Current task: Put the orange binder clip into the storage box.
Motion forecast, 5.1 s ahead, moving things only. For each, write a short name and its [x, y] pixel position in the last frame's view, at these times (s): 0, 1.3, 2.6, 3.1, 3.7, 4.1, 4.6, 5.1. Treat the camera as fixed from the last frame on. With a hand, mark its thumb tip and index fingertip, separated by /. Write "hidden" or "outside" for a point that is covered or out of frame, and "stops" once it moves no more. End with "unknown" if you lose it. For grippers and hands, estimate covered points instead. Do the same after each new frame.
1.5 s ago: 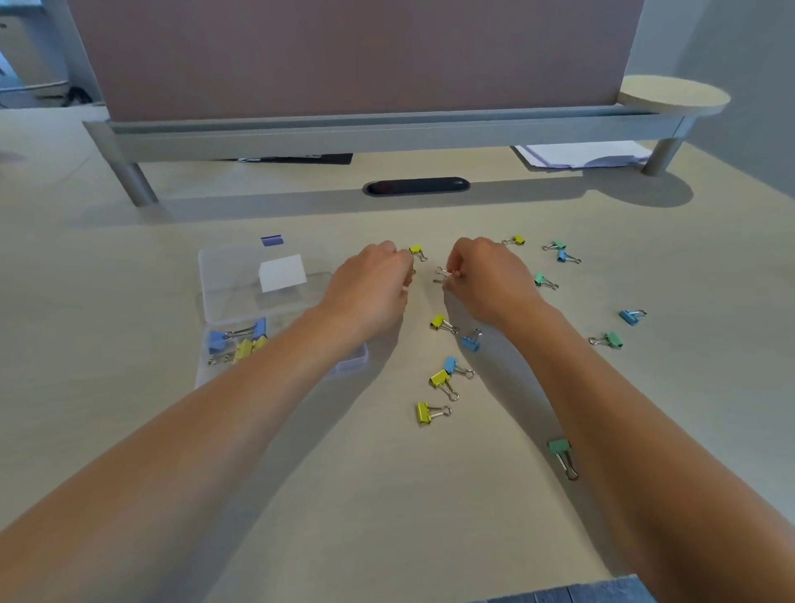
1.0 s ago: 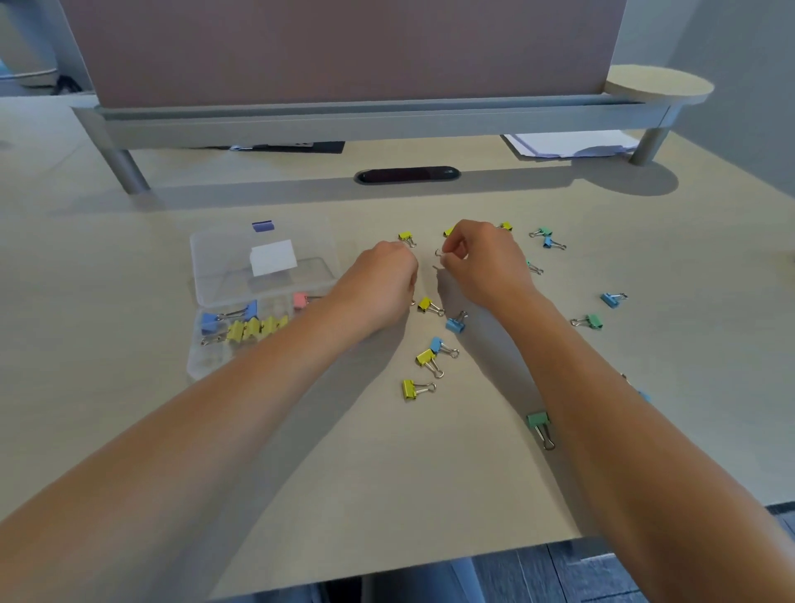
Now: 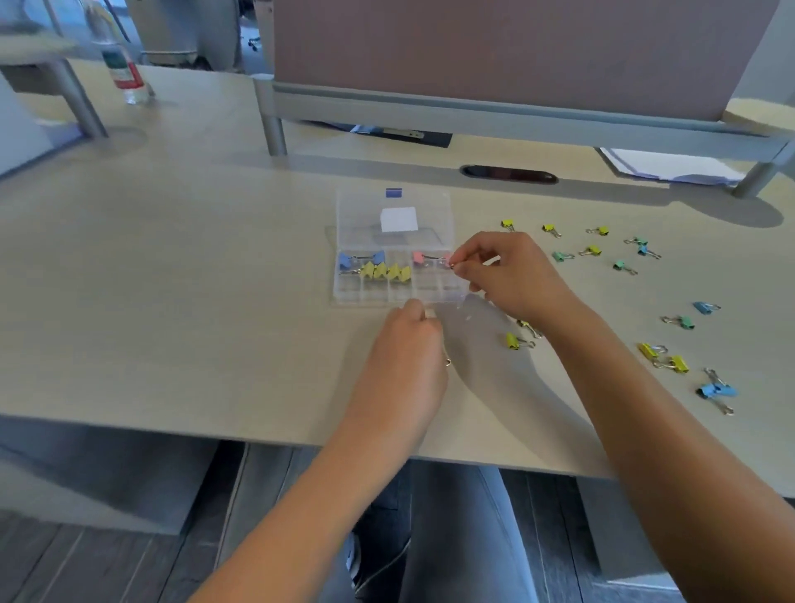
orange binder clip: [447, 265] [347, 285] stops
left hand: [425, 341]/[435, 348] [354, 316]/[335, 292] [350, 322]/[335, 291] [348, 325]/[334, 290] [328, 323]/[327, 285] [326, 327]/[327, 288] stops
right hand: [462, 265]/[454, 266] [352, 280]/[353, 280] [355, 288]/[350, 295] [361, 290]/[351, 286] [379, 317]/[365, 308] [379, 341]/[364, 334] [381, 362]/[378, 347] [394, 356]/[372, 342]

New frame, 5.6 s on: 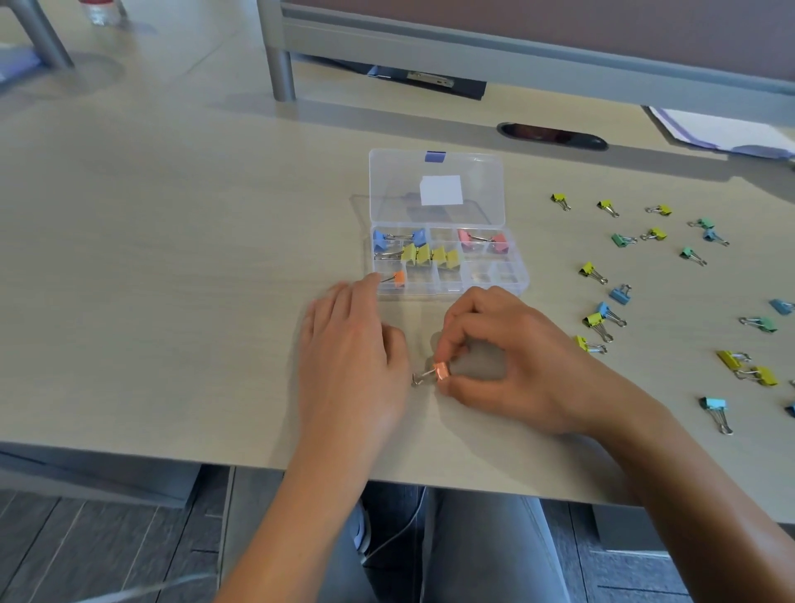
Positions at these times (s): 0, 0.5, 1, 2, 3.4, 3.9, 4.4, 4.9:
orange binder clip: [439, 370] [403, 261] [398, 273] [398, 273] hidden hidden hidden hidden
orange binder clip: [443, 344] [443, 344] [443, 344] [443, 344] [391, 249] [391, 256] stops
left hand: [375, 334]/[371, 283] [371, 326]/[363, 269] [379, 324]/[374, 270] [380, 327]/[366, 273] [379, 316]/[368, 249] [385, 313]/[370, 255] [386, 314]/[370, 258] [387, 317]/[373, 263]
right hand: [445, 380]/[439, 368] [401, 262]/[404, 253] [425, 251]/[405, 259] [453, 296]/[469, 304] [403, 249]/[402, 247] [404, 259]/[401, 256] [407, 260]/[400, 259] [405, 259]/[396, 261]

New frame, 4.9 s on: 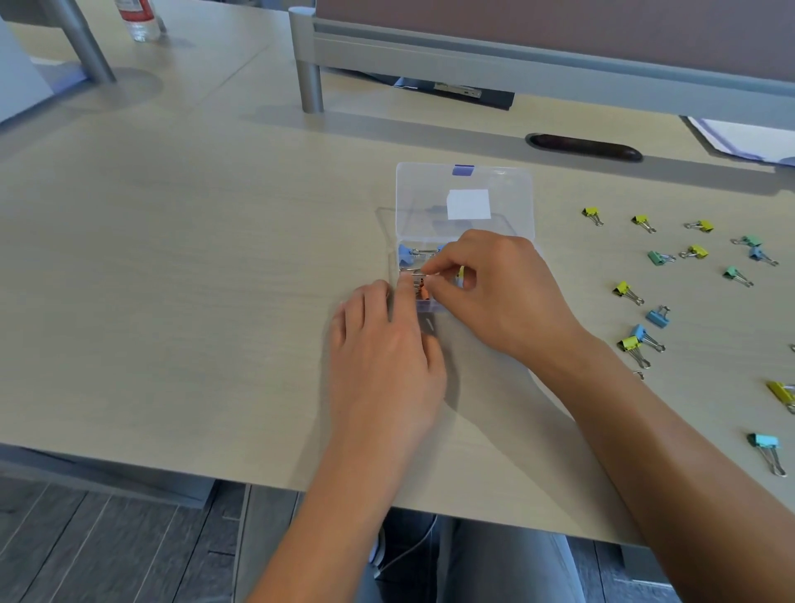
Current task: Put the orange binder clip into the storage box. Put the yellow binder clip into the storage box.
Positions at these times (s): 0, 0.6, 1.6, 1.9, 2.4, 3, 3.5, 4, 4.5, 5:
yellow binder clip: hidden [625, 374] [625, 374] [625, 374] [618, 360] [675, 303] hidden hidden hidden hidden
yellow binder clip: [630, 346] [630, 346] [630, 346] [630, 346] [642, 353] outside outside outside hidden hidden
yellow binder clip: [780, 392] [780, 392] [780, 392] [780, 392] [780, 392] [782, 391] [784, 390] outside outside outside
left hand: [412, 335]/[398, 279] [414, 336]/[406, 293] [548, 363]/[553, 321] [626, 388]/[626, 353] [631, 359]/[620, 356] [685, 299]/[715, 293] [607, 284]/[615, 284] [693, 270]/[690, 285] outside outside
right hand: [431, 277]/[422, 279] [427, 282]/[427, 287] [624, 299]/[616, 303] [677, 346]/[665, 334] [642, 360]/[641, 343] outside outside/[789, 374] outside outside outside

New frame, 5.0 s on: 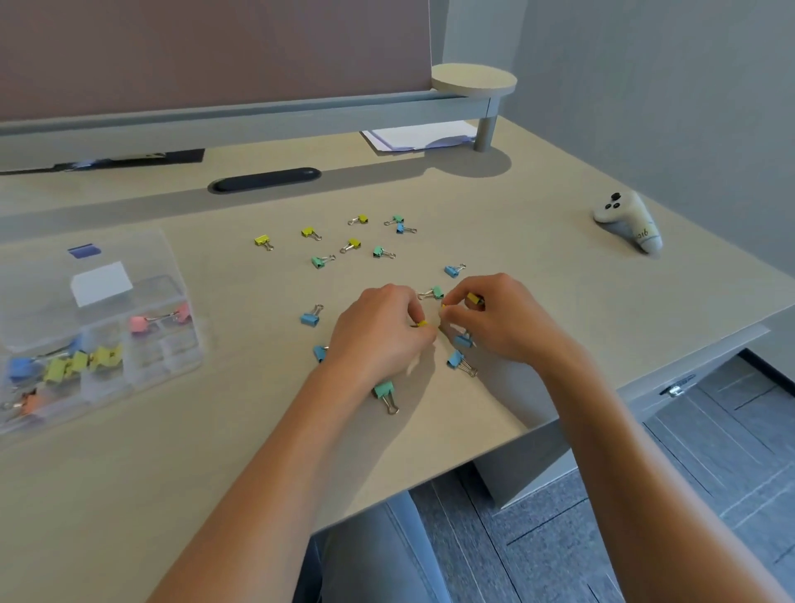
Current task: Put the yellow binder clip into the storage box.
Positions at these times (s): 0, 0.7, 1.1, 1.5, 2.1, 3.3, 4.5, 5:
yellow binder clip: [309, 233] [309, 233] [309, 233] [309, 233] [309, 233] [312, 233] hidden [158, 431]
yellow binder clip: [361, 219] [361, 219] [361, 219] [361, 219] [361, 219] [363, 231] hidden [167, 413]
yellow binder clip: [353, 245] [353, 245] [345, 239] hidden hidden hidden hidden [198, 429]
left hand: [431, 321]/[425, 317] [284, 217]/[288, 214] [260, 241]/[266, 233] [255, 239]/[230, 236] [258, 207]/[261, 232] [306, 228]/[294, 240] [34, 452]/[66, 443] outside/[39, 437]
right hand: [443, 307]/[443, 311] [354, 225]/[355, 225] [351, 236]/[357, 232] [375, 190]/[379, 189] [374, 182]/[366, 183] [366, 222]/[370, 222] [112, 449]/[122, 423] [190, 414]/[164, 398]

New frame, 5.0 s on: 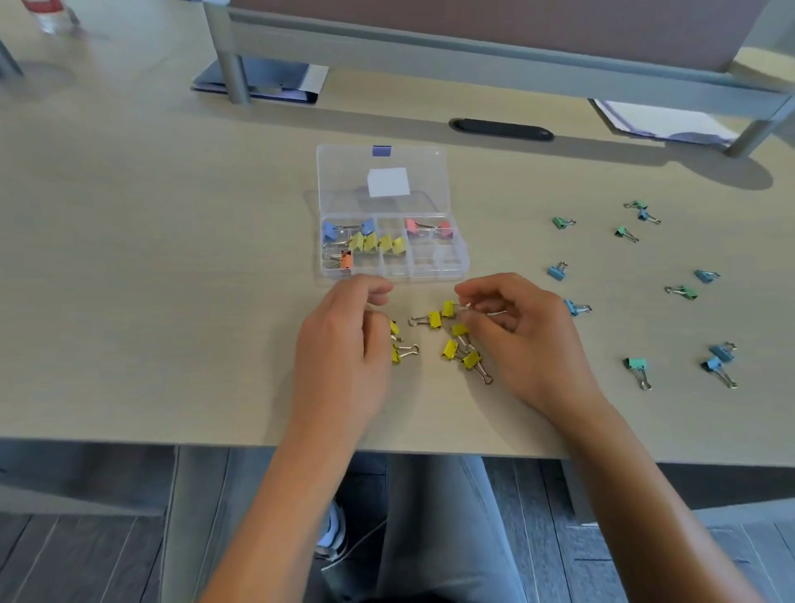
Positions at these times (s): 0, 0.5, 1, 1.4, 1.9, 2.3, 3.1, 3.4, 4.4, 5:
yellow binder clip: [432, 320] [432, 320] [432, 320] [432, 320] [432, 320] [432, 320] [432, 320] [432, 320] [419, 286] [373, 257]
yellow binder clip: [450, 308] [435, 288] [433, 274] [396, 234] [374, 238] [369, 259] [373, 262] [373, 264] [372, 265] hidden
left hand: [365, 310]/[388, 288] [426, 298]/[431, 288] [367, 283]/[368, 269] [357, 301]/[339, 264] [364, 299]/[337, 262] [363, 307]/[337, 266] [365, 299]/[338, 261] [365, 301]/[338, 264] [357, 305]/[336, 259] [359, 305]/[334, 261]
right hand: [470, 316]/[460, 295] [452, 303]/[459, 282] [431, 286]/[436, 274] [403, 237]/[398, 225] [374, 237]/[378, 233] [366, 248]/[372, 250] [397, 248]/[373, 253] [382, 252]/[368, 262] [423, 292]/[424, 281] [374, 260]/[375, 251]

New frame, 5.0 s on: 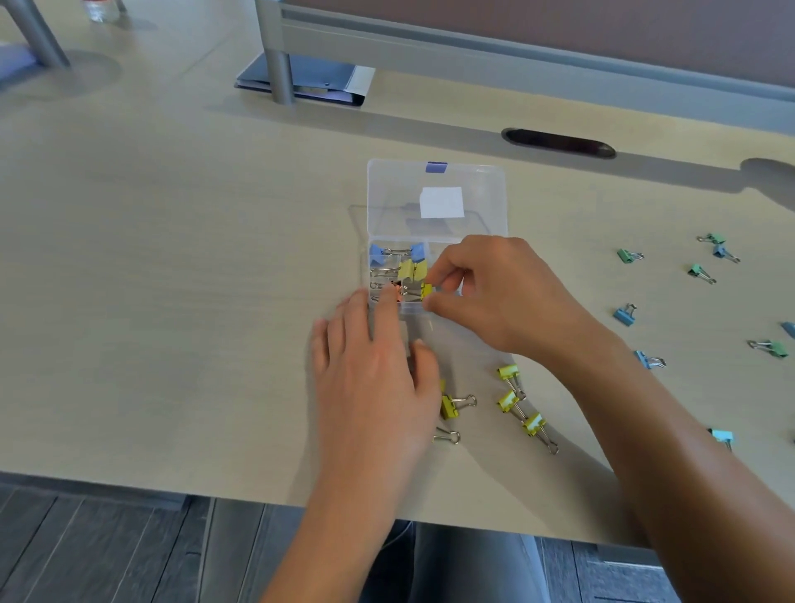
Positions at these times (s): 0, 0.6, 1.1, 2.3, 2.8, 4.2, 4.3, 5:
yellow binder clip: [509, 374] [509, 374] [509, 374] [476, 305] [432, 260] [419, 269] [418, 270] [421, 278]
left hand: [410, 347]/[384, 294] [410, 348]/[386, 297] [413, 347]/[385, 296] [416, 348]/[386, 294] [415, 340]/[388, 291] [416, 338]/[388, 283] [418, 337]/[392, 280] [417, 339]/[398, 280]
right hand: [427, 294]/[429, 284] [426, 295]/[425, 282] [433, 302]/[428, 288] [485, 304]/[473, 293] [439, 262]/[436, 255] [429, 279]/[432, 274] [429, 279]/[429, 274] [436, 280]/[431, 278]

